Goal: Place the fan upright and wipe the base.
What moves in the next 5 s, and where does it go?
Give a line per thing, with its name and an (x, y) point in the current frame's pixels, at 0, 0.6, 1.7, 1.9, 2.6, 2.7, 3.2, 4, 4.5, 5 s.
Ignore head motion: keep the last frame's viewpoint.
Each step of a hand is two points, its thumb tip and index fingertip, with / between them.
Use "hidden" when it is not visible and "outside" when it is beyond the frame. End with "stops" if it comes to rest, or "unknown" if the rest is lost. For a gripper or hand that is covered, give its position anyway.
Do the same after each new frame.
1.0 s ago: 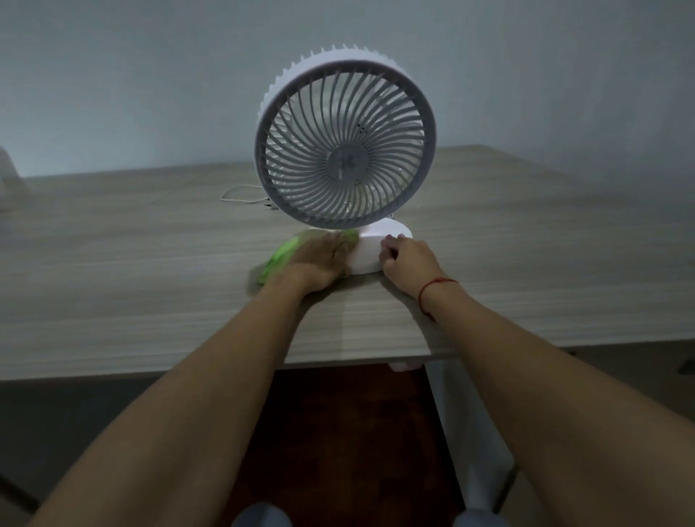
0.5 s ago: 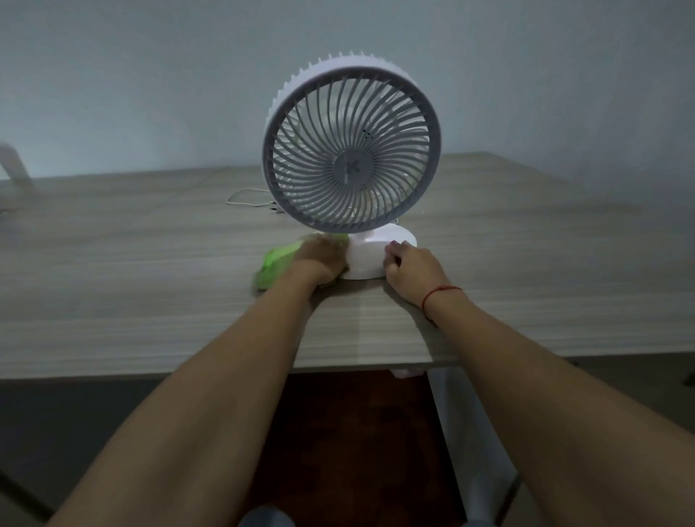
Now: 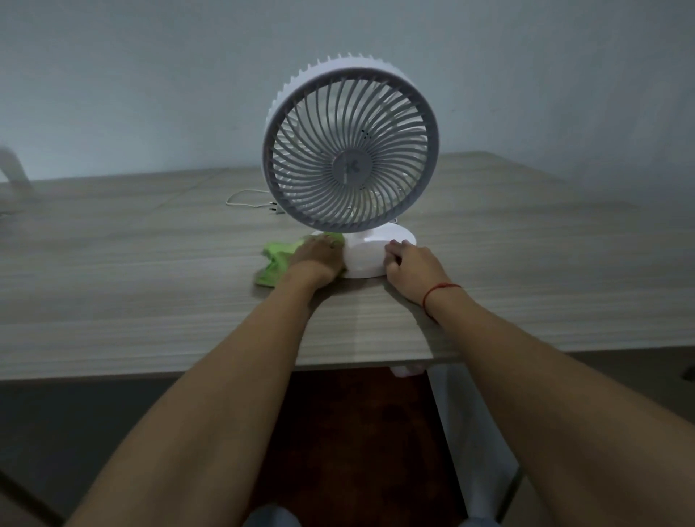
green cleaning cloth: (295, 259) (298, 260) (302, 259) (317, 266) (336, 261) (345, 268) (357, 278) (216, 273) (195, 290) (195, 281)
left hand: (333, 240)/(331, 244) (342, 246)/(343, 245) (342, 246)/(345, 247) (355, 252)/(355, 243) (386, 257)/(388, 256) (393, 261)/(393, 269) (338, 265)/(305, 264) (196, 248)/(192, 256) (179, 277)/(180, 265) (177, 265)/(178, 269)
right hand: (390, 253)/(389, 253) (390, 255)/(390, 253) (388, 255)/(387, 253) (389, 255)/(387, 251) (405, 229)/(389, 247) (407, 225)/(391, 241) (370, 256)/(407, 255) (236, 251)/(248, 238) (203, 279)/(219, 272) (198, 269)/(220, 266)

